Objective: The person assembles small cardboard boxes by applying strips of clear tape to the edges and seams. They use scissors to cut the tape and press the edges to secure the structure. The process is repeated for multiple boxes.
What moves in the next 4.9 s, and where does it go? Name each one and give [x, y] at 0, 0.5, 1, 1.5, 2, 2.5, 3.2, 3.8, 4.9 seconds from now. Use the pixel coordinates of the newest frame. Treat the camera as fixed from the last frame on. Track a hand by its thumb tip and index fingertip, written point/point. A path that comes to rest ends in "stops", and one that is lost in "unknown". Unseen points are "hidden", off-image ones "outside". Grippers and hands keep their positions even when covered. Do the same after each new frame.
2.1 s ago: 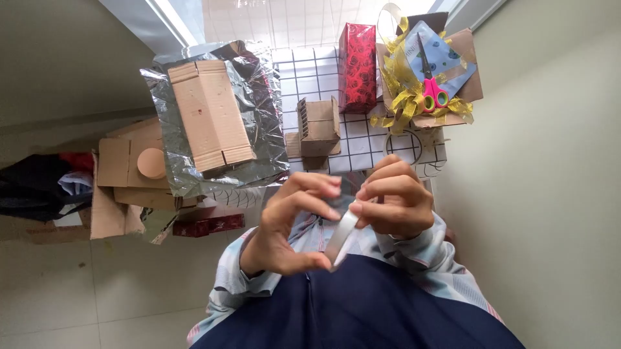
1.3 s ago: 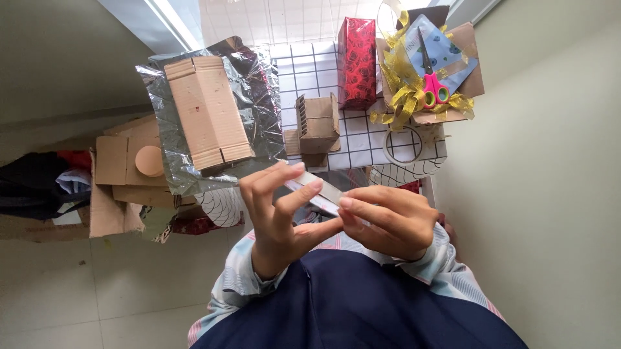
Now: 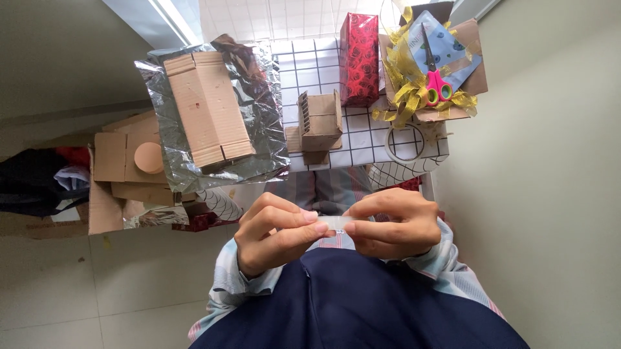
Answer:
roll of clear tape: [336, 224] [332, 223] [332, 223] [332, 211] [344, 215] [346, 224] [352, 215] [352, 215] [336, 182]
left hand: [327, 221]/[325, 226] [327, 221]/[326, 226] [327, 223]/[326, 228] [331, 224]/[327, 208] [331, 208]/[340, 198] [333, 204]/[333, 208] [328, 201]/[332, 198] [339, 202]/[332, 199] [317, 170]/[313, 176]
right hand: [351, 226]/[346, 232] [350, 220]/[342, 230] [350, 222]/[343, 232] [350, 205]/[344, 207] [349, 194]/[344, 208] [345, 199]/[339, 208] [358, 185]/[350, 194] [353, 182]/[343, 189] [348, 183]/[335, 192]

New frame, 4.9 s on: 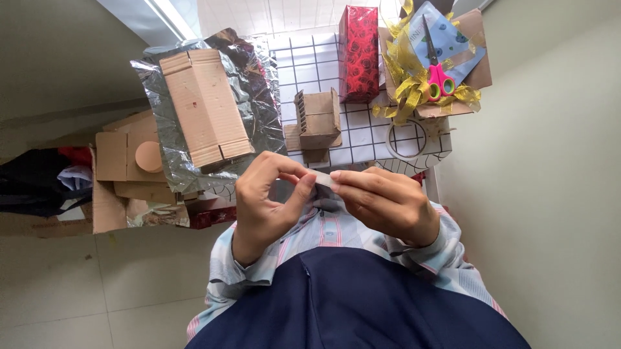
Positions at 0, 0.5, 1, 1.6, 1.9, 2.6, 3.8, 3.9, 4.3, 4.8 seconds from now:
roll of clear tape: [332, 183] [339, 172] [347, 169] [354, 170] [361, 163] [366, 167] [382, 124] [381, 116] [369, 110] [367, 109]
left hand: [312, 171]/[308, 177] [311, 165]/[309, 171] [305, 172]/[300, 175] [307, 165]/[300, 167] [305, 159]/[300, 163] [292, 156]/[287, 162] [299, 117]/[297, 125] [299, 116]/[296, 120] [307, 122]/[292, 109] [314, 122]/[284, 106]
right hand: [343, 185]/[331, 194] [350, 179]/[340, 190] [358, 177]/[340, 189] [369, 178]/[353, 185] [367, 169]/[353, 178] [375, 169]/[356, 177] [381, 111]/[370, 121] [381, 102]/[370, 116] [362, 97]/[357, 108] [339, 109]/[345, 107]

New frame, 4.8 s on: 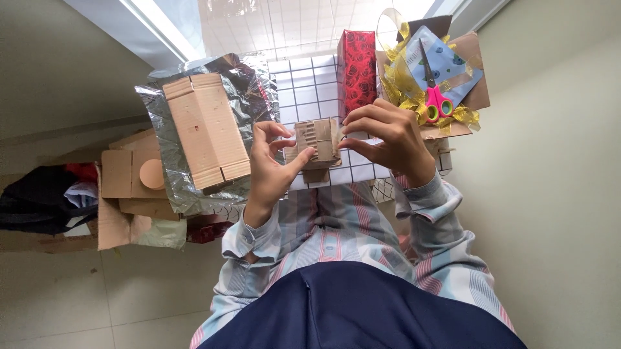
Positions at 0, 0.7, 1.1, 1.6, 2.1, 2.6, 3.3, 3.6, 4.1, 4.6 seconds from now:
right hand: [337, 138]/[343, 135] [329, 142]/[340, 135] [330, 143]/[339, 139] [347, 137]/[342, 143] stops

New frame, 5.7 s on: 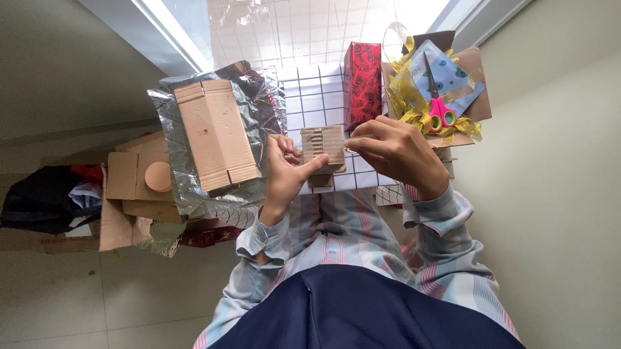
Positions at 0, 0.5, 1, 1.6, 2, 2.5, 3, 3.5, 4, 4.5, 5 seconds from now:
left hand: [329, 158]/[290, 149] [328, 158]/[291, 149] [328, 159]/[290, 150] [327, 159]/[290, 150] [326, 158]/[290, 150] [297, 140]/[288, 149] [299, 143]/[293, 154] [302, 140]/[302, 154] stops
right hand: [355, 143]/[347, 148] [355, 143]/[347, 149] [354, 145]/[346, 148] [357, 144]/[346, 149] [359, 145]/[345, 149] [357, 146]/[347, 152] [357, 144]/[346, 150] [354, 144]/[344, 150] [349, 153]/[340, 141] [320, 168]/[322, 146] [318, 169]/[320, 144]

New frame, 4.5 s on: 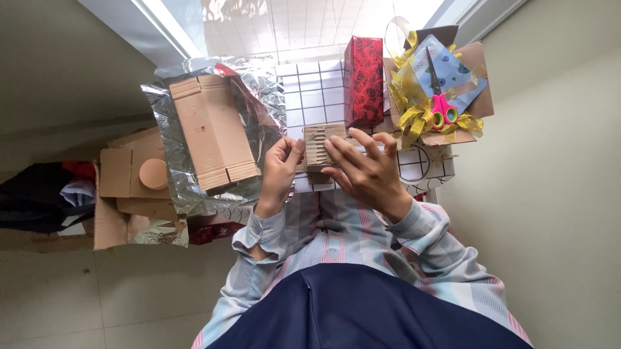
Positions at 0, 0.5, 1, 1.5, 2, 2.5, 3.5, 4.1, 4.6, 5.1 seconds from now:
small narrow cardboard box: [324, 146] [325, 147] [324, 148] [321, 153] [332, 161] [331, 169] [304, 180] [302, 175] stops
left hand: [305, 139]/[303, 153] [307, 138]/[306, 153] [302, 139]/[304, 152] [308, 140]/[306, 155] [359, 156]/[348, 163] [369, 166]/[345, 173] [337, 197]/[326, 149] [330, 193]/[323, 150] [328, 194]/[323, 150] [333, 191]/[324, 149]
right hand: [324, 167]/[325, 144] [321, 168]/[324, 142] [319, 166]/[320, 143] [329, 172]/[314, 126] [358, 190]/[370, 137] [354, 196]/[375, 144] [358, 210]/[363, 177] [339, 205]/[344, 172] [353, 201]/[355, 167] [343, 203]/[346, 171]

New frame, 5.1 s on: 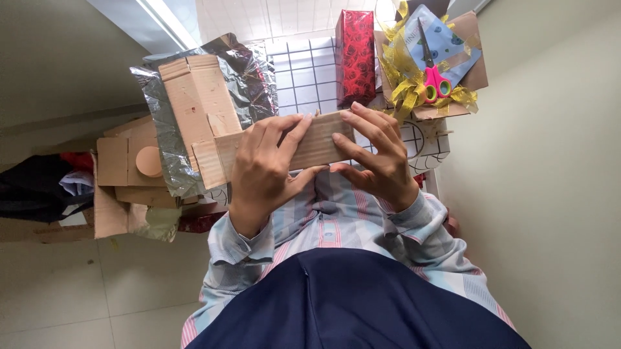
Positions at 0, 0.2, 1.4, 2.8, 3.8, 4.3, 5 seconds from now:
roll of clear tape: hidden hidden hidden hidden hidden [305, 98] [309, 126]
small narrow cardboard box: [284, 147] [287, 147] [314, 138] [313, 124] [305, 133] [295, 98] [294, 99]
left hand: [320, 163]/[308, 118] [323, 164]/[310, 117] [327, 153]/[310, 104] [321, 135]/[313, 109] [325, 148]/[303, 109] [308, 136]/[277, 133] [296, 140]/[291, 128]
right hand: [327, 172]/[331, 140] [321, 176]/[324, 143] [318, 155]/[318, 111] [339, 116]/[338, 114] [322, 114]/[315, 85] [288, 131]/[300, 89] [310, 156]/[296, 139]

